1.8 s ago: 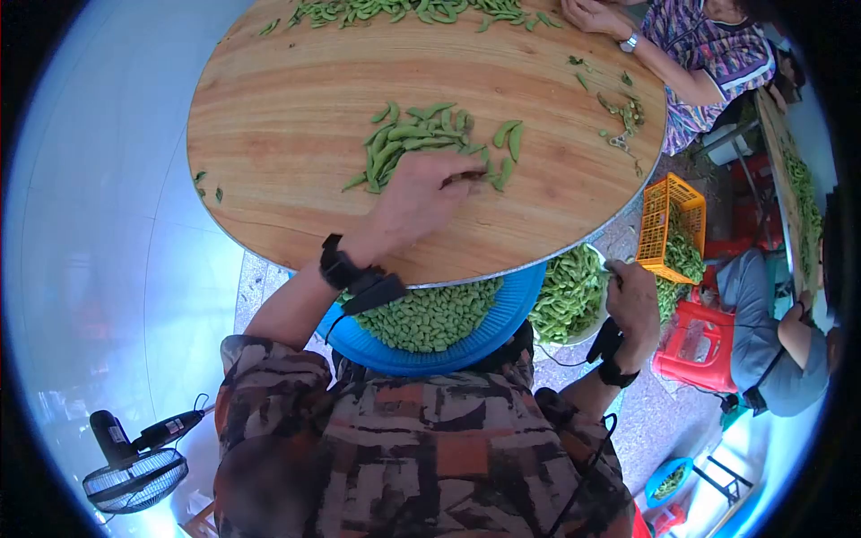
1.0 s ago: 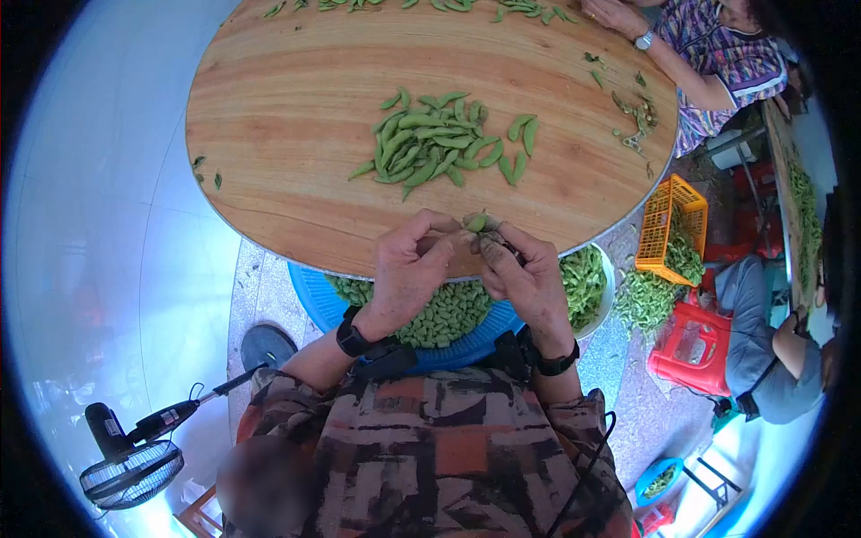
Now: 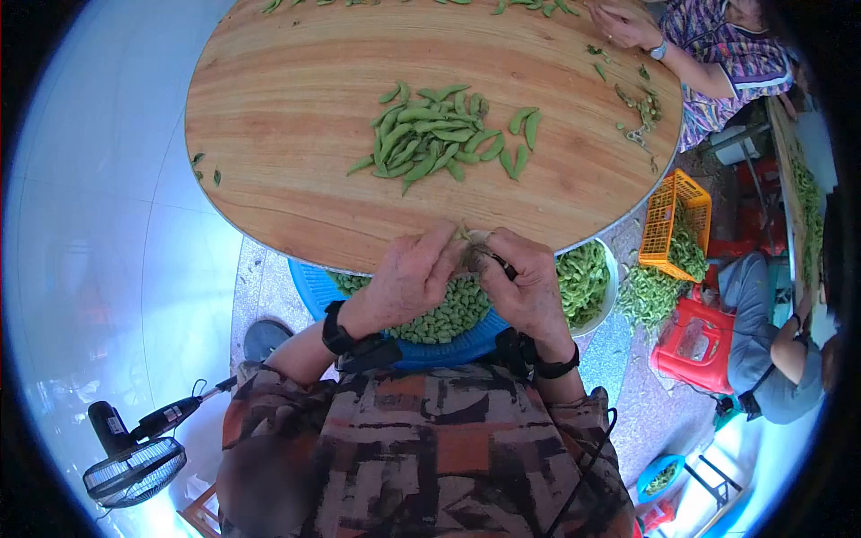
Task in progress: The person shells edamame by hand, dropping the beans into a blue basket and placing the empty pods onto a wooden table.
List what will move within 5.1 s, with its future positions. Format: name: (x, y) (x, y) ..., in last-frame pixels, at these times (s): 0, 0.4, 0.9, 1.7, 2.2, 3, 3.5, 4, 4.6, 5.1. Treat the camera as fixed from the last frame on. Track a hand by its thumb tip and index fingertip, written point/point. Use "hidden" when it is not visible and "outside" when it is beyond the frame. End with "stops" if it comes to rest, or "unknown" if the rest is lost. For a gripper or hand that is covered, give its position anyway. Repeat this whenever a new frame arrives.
green edamame pod: (464, 235) (452, 231) (454, 229) (516, 271) hidden hidden hidden hidden hidden hidden
green edamame pod: (507, 163) (507, 163) (507, 163) (507, 163) (511, 160) (495, 219) (487, 234) (473, 229) hidden hidden
green edamame pod: (521, 160) (521, 160) (521, 160) (521, 160) (521, 160) (521, 160) (521, 160) (521, 160) (508, 195) (498, 221)
small black-handled blade: (503, 265) hidden hidden hidden (631, 278) (524, 241) (520, 255) (501, 263) (648, 280) (539, 239)
left hand: (462, 250)/(446, 245) (445, 235)/(463, 229) (441, 252)/(459, 236) (454, 299)/(469, 304) (496, 162)/(510, 150) (476, 232)/(476, 226) (480, 253)/(483, 219) (465, 242)/(489, 222) (523, 177)/(510, 169) (482, 230)/(483, 229)
right hand: (485, 260)/(474, 239) (462, 259)/(462, 245) (467, 254)/(471, 228) (530, 267)/(515, 263) (618, 269)/(612, 254) (500, 233)/(486, 228) (497, 251)/(491, 263) (488, 245)/(483, 228) (644, 272)/(645, 256) (520, 232)/(505, 218)

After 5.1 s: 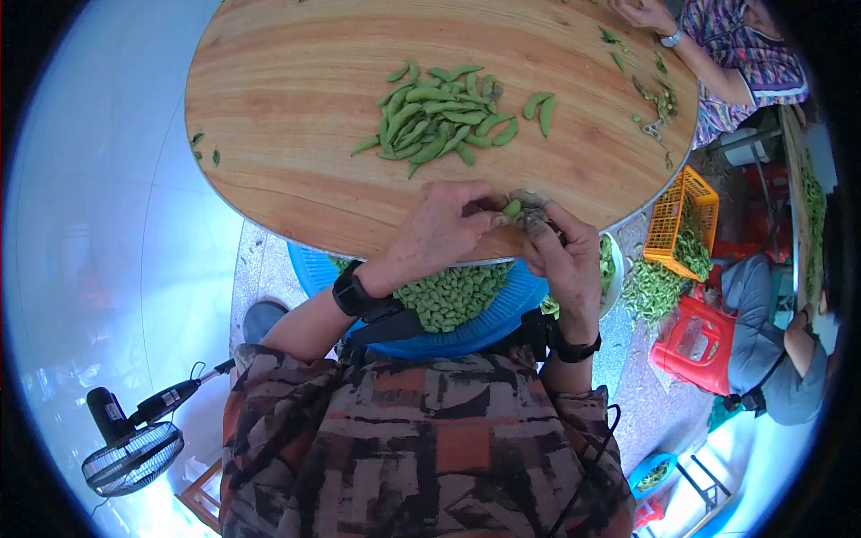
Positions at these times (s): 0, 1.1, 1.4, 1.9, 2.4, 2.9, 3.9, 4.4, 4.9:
green edamame pod: (513, 210) (487, 233) (592, 284) hidden hidden hidden hidden hidden hidden
curved green edamame pod: (533, 102) (533, 102) (533, 102) (522, 127) (510, 156) (495, 190) (464, 212) (601, 292) hidden
long green edamame pod: (546, 116) (546, 116) (546, 116) (532, 137) (513, 166) (504, 161) (504, 161) (504, 161) (522, 196)
small black-handled blade: (553, 230) (519, 255) (617, 300) (632, 256) (573, 230) (527, 223) (607, 280) (636, 304) (566, 227)
left hand: (494, 218)/(494, 217) (464, 240)/(477, 225) (469, 287)/(487, 285) (551, 122)/(546, 111) (499, 168)/(509, 152) (475, 194)/(472, 194) (474, 222)/(497, 210) (464, 223)/(480, 208) (496, 203)/(505, 194)
right hand: (533, 222)/(518, 206) (505, 246)/(499, 222) (598, 297)/(586, 273) (618, 247)/(614, 225) (551, 218)/(544, 196) (504, 215)/(495, 221) (475, 246)/(476, 226) (618, 300)/(609, 278) (550, 216)/(542, 191)

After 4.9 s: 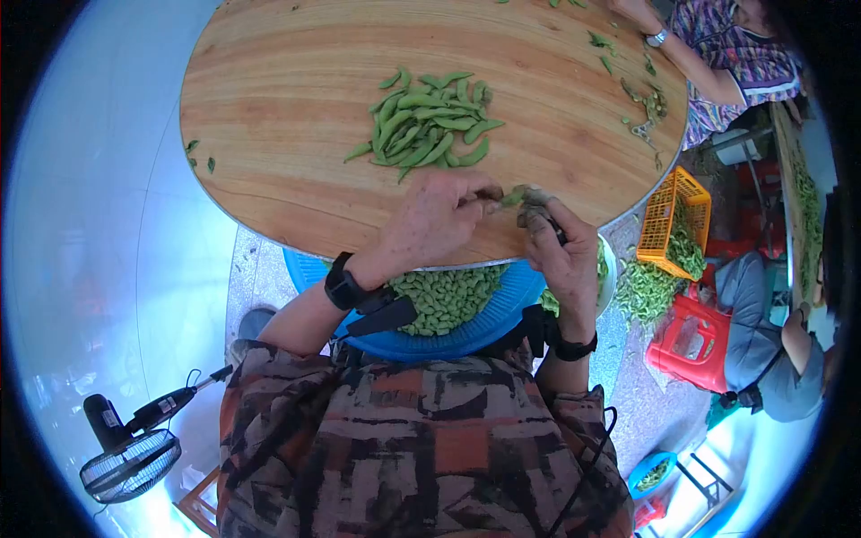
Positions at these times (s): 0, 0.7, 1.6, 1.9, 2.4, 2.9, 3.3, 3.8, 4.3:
long green edamame pod: (511, 199) (480, 237) (481, 228) (485, 248) (462, 240) hidden hidden hidden hidden
green edamame pod: (475, 155) (475, 155) (475, 155) (475, 155) (475, 155) (479, 152) (501, 195) (485, 222) (473, 228)
small black-handled blade: (556, 229) (523, 251) (513, 251) (508, 258) (499, 269) (632, 282) (532, 223) (518, 239) (504, 254)
left hand: (486, 207)/(494, 198) (486, 241)/(483, 236) (464, 243)/(460, 244) (457, 261)/(457, 268) (461, 257)/(462, 222) (469, 163)/(468, 150) (488, 214)/(483, 200) (463, 236)/(466, 211) (448, 237)/(462, 209)
right hand: (539, 219)/(531, 194) (497, 246)/(484, 228) (488, 251)/(471, 242) (488, 254)/(470, 247) (479, 255)/(471, 236) (620, 274)/(613, 253) (510, 220)/(495, 212) (494, 232)/(484, 238) (484, 249)/(484, 245)

